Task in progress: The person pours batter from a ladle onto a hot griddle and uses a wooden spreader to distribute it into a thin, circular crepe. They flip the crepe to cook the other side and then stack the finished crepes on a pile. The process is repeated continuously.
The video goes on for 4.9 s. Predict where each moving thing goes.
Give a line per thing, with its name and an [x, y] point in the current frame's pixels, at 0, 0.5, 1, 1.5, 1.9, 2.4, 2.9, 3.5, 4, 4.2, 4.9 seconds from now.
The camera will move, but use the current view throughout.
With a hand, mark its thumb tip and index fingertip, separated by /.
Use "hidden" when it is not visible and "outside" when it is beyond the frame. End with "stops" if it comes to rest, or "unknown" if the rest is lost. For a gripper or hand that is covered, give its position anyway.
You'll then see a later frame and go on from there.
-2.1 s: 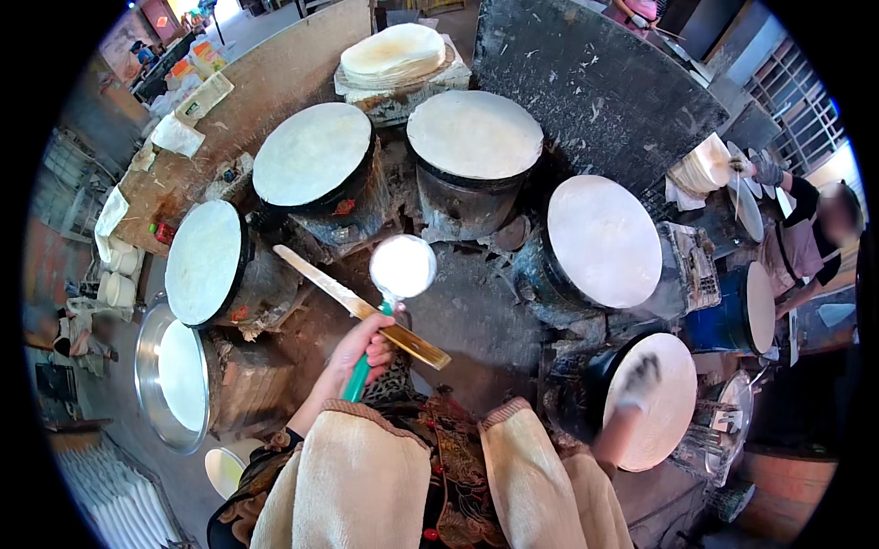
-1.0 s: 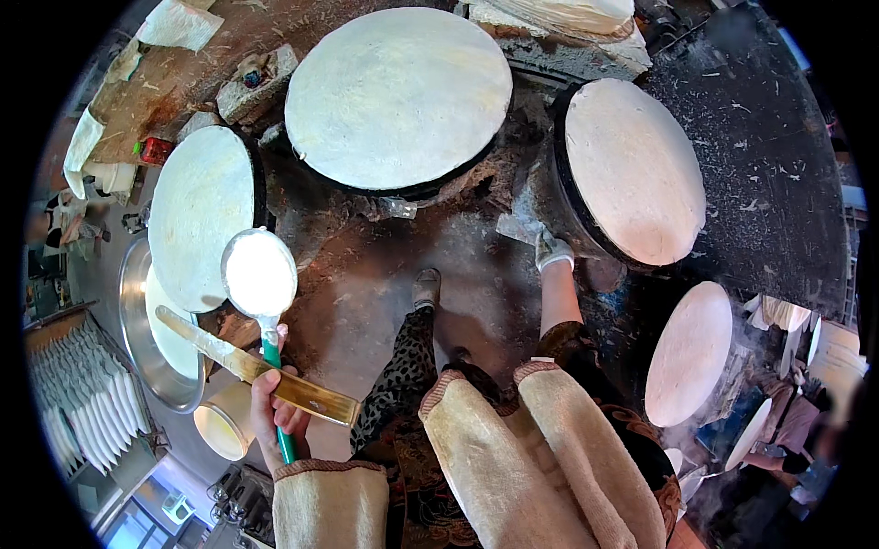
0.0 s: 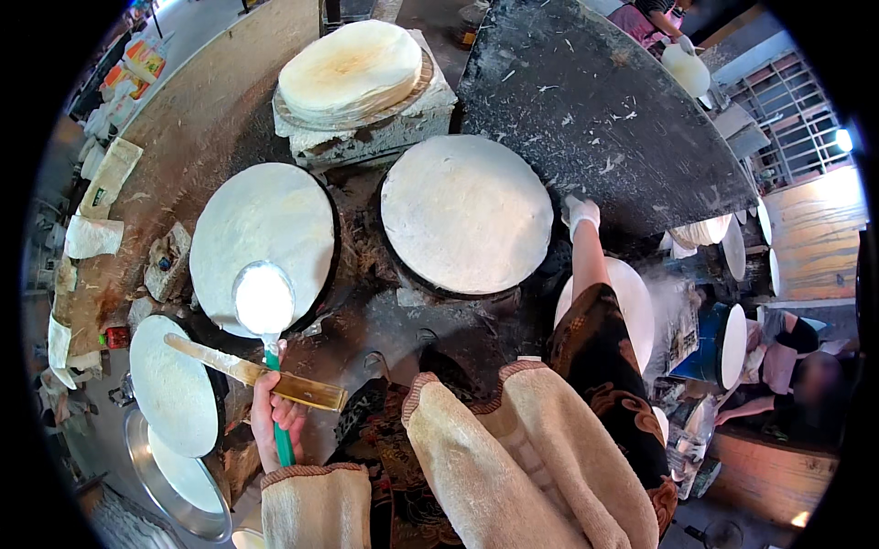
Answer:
metal ladle with green handle: [271, 343] [287, 325] [289, 319] [282, 334] [281, 340] [286, 337] [285, 335] [254, 356] [230, 346] [226, 348] [148, 400]
long wooden spreader: [253, 373] [268, 355] [270, 349] [268, 366] [268, 375] [272, 370] [268, 366] [238, 381] [218, 375] [217, 379] [154, 433]
thin round crepe: [466, 214] [466, 214] [466, 216] [469, 215] [464, 218] [473, 206] [497, 184] [443, 82] [332, 13] [350, 66] [348, 68]
left hand: [268, 373]/[274, 350] [287, 351]/[295, 326] [289, 346]/[297, 321] [286, 364]/[288, 341] [288, 369]/[289, 343] [291, 364]/[291, 339] [289, 362]/[294, 333] [263, 379]/[266, 355] [238, 366]/[240, 346] [238, 371]/[240, 349] [165, 423]/[166, 405]
right hand: [565, 197]/[567, 197] [534, 201]/[543, 192] [535, 197]/[540, 197] [520, 165]/[534, 164] [511, 162]/[526, 155] [514, 142]/[528, 132] [560, 130]/[563, 122] [477, 2]/outside [379, 29]/[370, 23] [356, 94]/[348, 89] [287, 143]/[292, 131]

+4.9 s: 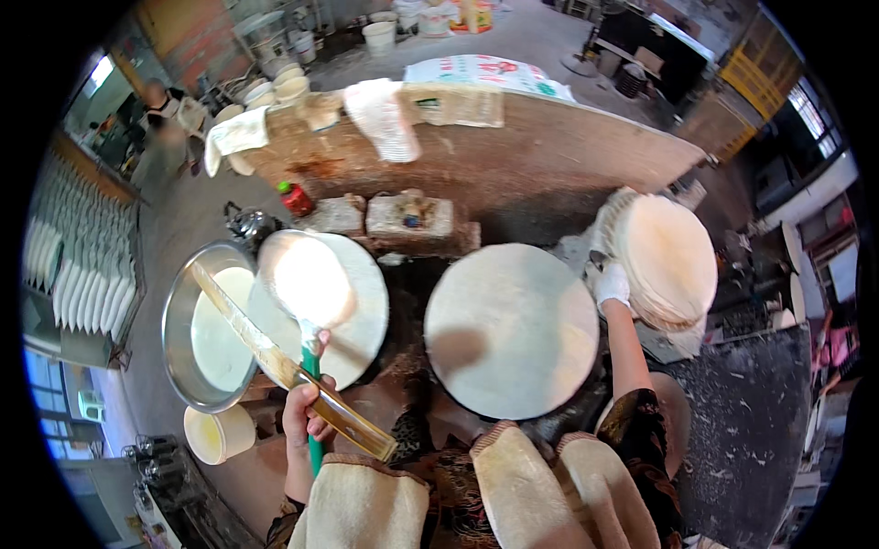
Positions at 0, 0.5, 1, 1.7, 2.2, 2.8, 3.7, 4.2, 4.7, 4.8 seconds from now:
metal ladle with green handle: [310, 339] [276, 365] [336, 313] [512, 358] [476, 394] [505, 387] [423, 424] [242, 421] [223, 438] [222, 440]
long wooden spreader: [284, 369] [255, 384] [308, 315] [483, 352] [448, 400] [474, 393] [394, 427] [227, 440] [214, 457] [215, 458]
small brown greasy rag: [412, 213] [413, 206] [556, 314] [608, 510] [686, 396] [590, 503] [634, 509] [490, 433] [421, 221] [426, 202]
left hand: [310, 378]/[325, 364] [274, 389]/[279, 378] [329, 340]/[342, 329] [489, 365]/[475, 377] [460, 413]/[468, 407] [489, 410]/[498, 399] [418, 451]/[433, 428] [248, 451]/[257, 442] [224, 450]/[225, 466] [224, 451]/[226, 467]
right hand: [587, 263]/[596, 254] [408, 223]/[423, 207] [566, 326]/[564, 324] [600, 506]/[607, 508] [681, 394]/[687, 401] [582, 512]/[575, 497] [639, 492]/[648, 489] [501, 444]/[509, 429] [426, 226]/[434, 220] [432, 207]/[444, 197]

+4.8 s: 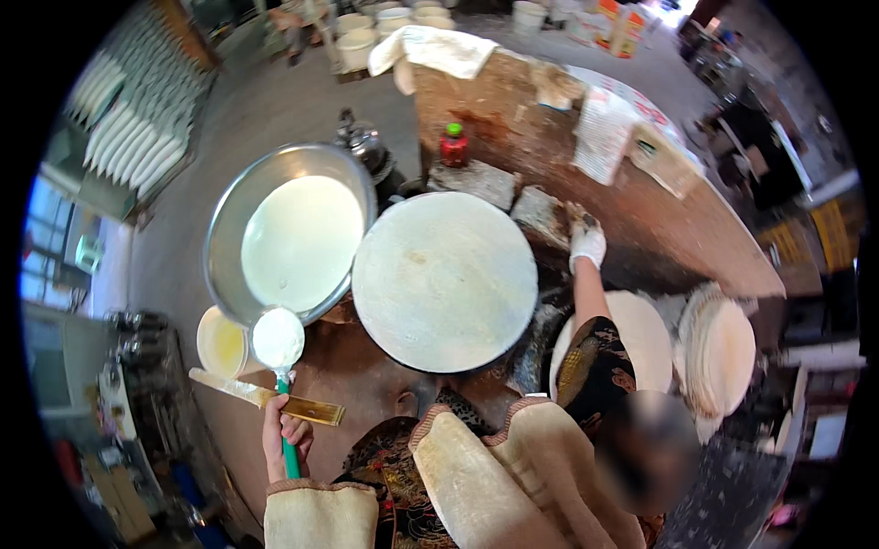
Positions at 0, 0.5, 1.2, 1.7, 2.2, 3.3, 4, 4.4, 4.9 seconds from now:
metal ladle with green handle: [282, 377] [285, 369] [270, 397] [288, 404] [343, 386] [370, 384] [387, 371] [337, 379] [312, 346]
long wooden spreader: [264, 397] [268, 390] [251, 409] [268, 418] [318, 398] [619, 446] [606, 429] [635, 412] [554, 287]
left hand: [280, 391]/[276, 411] [280, 384]/[279, 413] [264, 403]/[259, 424] [281, 414]/[278, 431] [333, 396]/[322, 413] [345, 389]/[393, 388] [379, 372]/[392, 373] [326, 395]/[345, 383] [311, 346]/[319, 357]
right hand: [576, 224]/[587, 219] [563, 286]/[551, 295] [510, 332]/[495, 335] [515, 348]/[503, 346] [583, 421]/[580, 419] [579, 462]/[598, 448] [557, 464]/[571, 455] [570, 451]/[586, 438] [526, 368]/[517, 363]

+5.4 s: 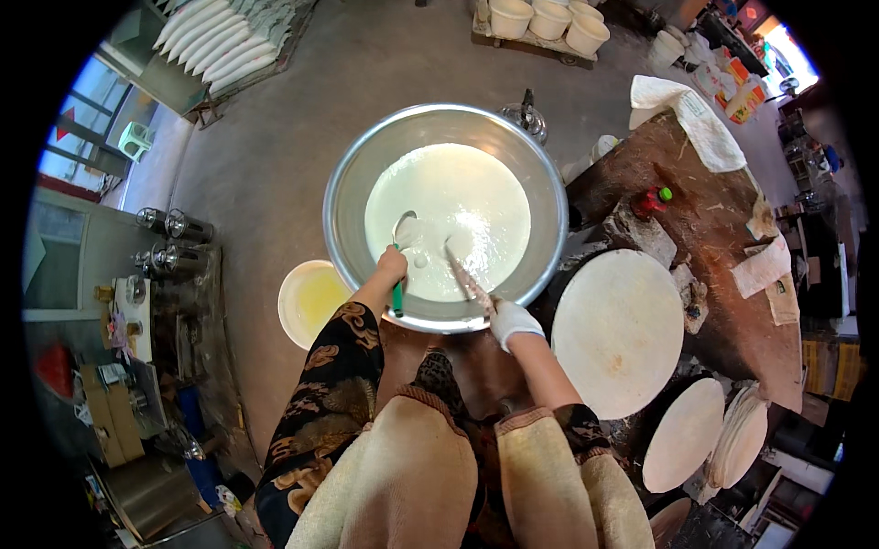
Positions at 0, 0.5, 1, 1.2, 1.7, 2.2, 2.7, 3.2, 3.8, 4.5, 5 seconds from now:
metal ladle with green handle: [400, 251] [409, 267] [390, 70] outside [455, 150] [643, 357] [685, 544] outside [647, 536] [670, 511] [681, 490]
long wooden spreader: [471, 285] [451, 301] [479, 179] [537, 146] [560, 282] [619, 461] outside outside outside [640, 530] [645, 537]
left hand: [400, 252]/[398, 257] [418, 269]/[414, 279] [396, 73]/[384, 87] [347, 12]/[335, 22] [449, 160]/[461, 163] [635, 360]/[635, 370] [681, 542]/[678, 548] outside [652, 522]/[653, 537] [670, 497]/[676, 510] [675, 479]/[687, 490]
right hand: [497, 306]/[499, 299] [474, 329]/[478, 326] [507, 255]/[487, 254] [566, 238]/[536, 246] [582, 358]/[561, 358] [589, 519]/[588, 507] outside outside/[581, 546] outside/[582, 545] [625, 529]/[612, 522] [625, 545]/[616, 539]

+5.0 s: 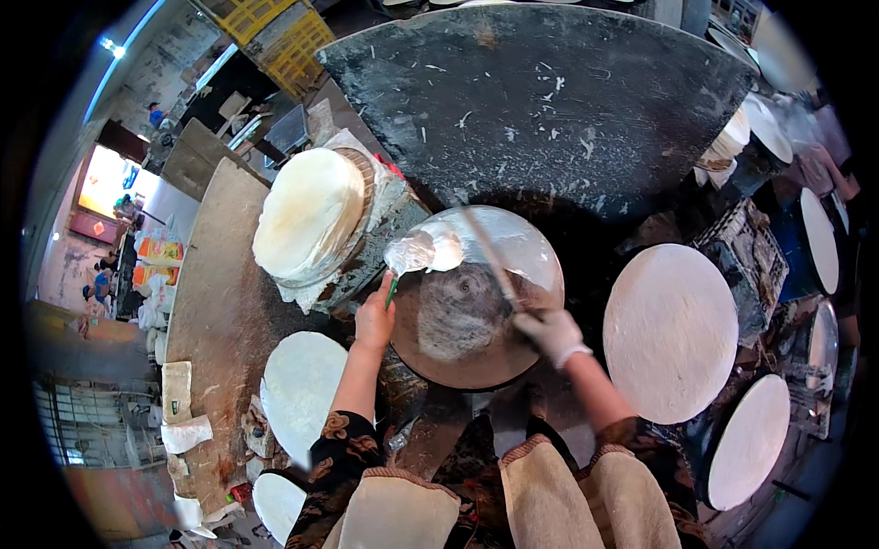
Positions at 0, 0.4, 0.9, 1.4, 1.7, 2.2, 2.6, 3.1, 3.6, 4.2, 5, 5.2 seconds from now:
metal ladle with green handle: [397, 273] [385, 318] [396, 364] [421, 404] [451, 413] [302, 403] [290, 436] [276, 442] [286, 449] [284, 451] [310, 422] [323, 412]
long wooden spreader: [494, 266] [511, 245] [476, 245] [446, 270] [461, 276] [466, 271] [483, 310] [545, 322] [440, 350] [472, 337] [502, 323] [528, 259]
left hand: [388, 304]/[386, 272] [387, 347]/[374, 317] [400, 389]/[384, 369] [424, 429]/[411, 407] [445, 436]/[437, 413] [318, 412]/[321, 410] [292, 444]/[291, 426] [276, 455]/[275, 428] [281, 452]/[284, 435] [287, 458]/[289, 441] [308, 434]/[317, 412] [321, 423]/[332, 402]
right hand: [513, 322]/[521, 319] [535, 286]/[537, 281] [514, 275]/[520, 274] [498, 269]/[502, 266] [512, 257]/[513, 257] [522, 264]/[526, 265] [543, 270]/[540, 270] [629, 302]/[628, 294] [476, 406]/[485, 392] [516, 390]/[528, 377] [557, 370]/[565, 360] [566, 319]/[577, 313]

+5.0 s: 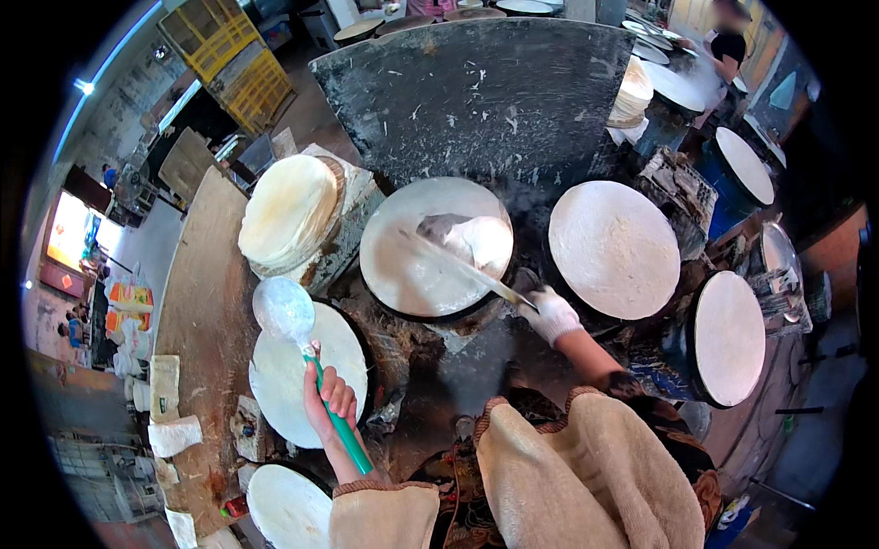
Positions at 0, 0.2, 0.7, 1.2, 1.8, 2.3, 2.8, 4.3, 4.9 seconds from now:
metal ladle with green handle: [309, 353] [322, 339] [381, 342] [401, 318] [409, 268] [409, 272] [346, 292] [332, 515] [315, 512]
long wooden spreader: [470, 269] [483, 214] [458, 243] [475, 245] [463, 270] [441, 251] [478, 274] [328, 377] [328, 449]
left hand: [307, 366]/[316, 342] [320, 350]/[330, 329] [377, 350]/[386, 340] [403, 311]/[405, 327] [412, 266]/[416, 271] [402, 268]/[412, 268] [344, 304]/[361, 296] [332, 516]/[336, 513] [314, 513]/[319, 510]
right hand: [525, 301]/[532, 294] [524, 257]/[533, 254] [480, 277]/[476, 273] [502, 258]/[500, 257] [479, 318]/[482, 309] [489, 290]/[487, 287] [503, 323]/[500, 319] [380, 389]/[371, 369] [402, 427]/[402, 434]

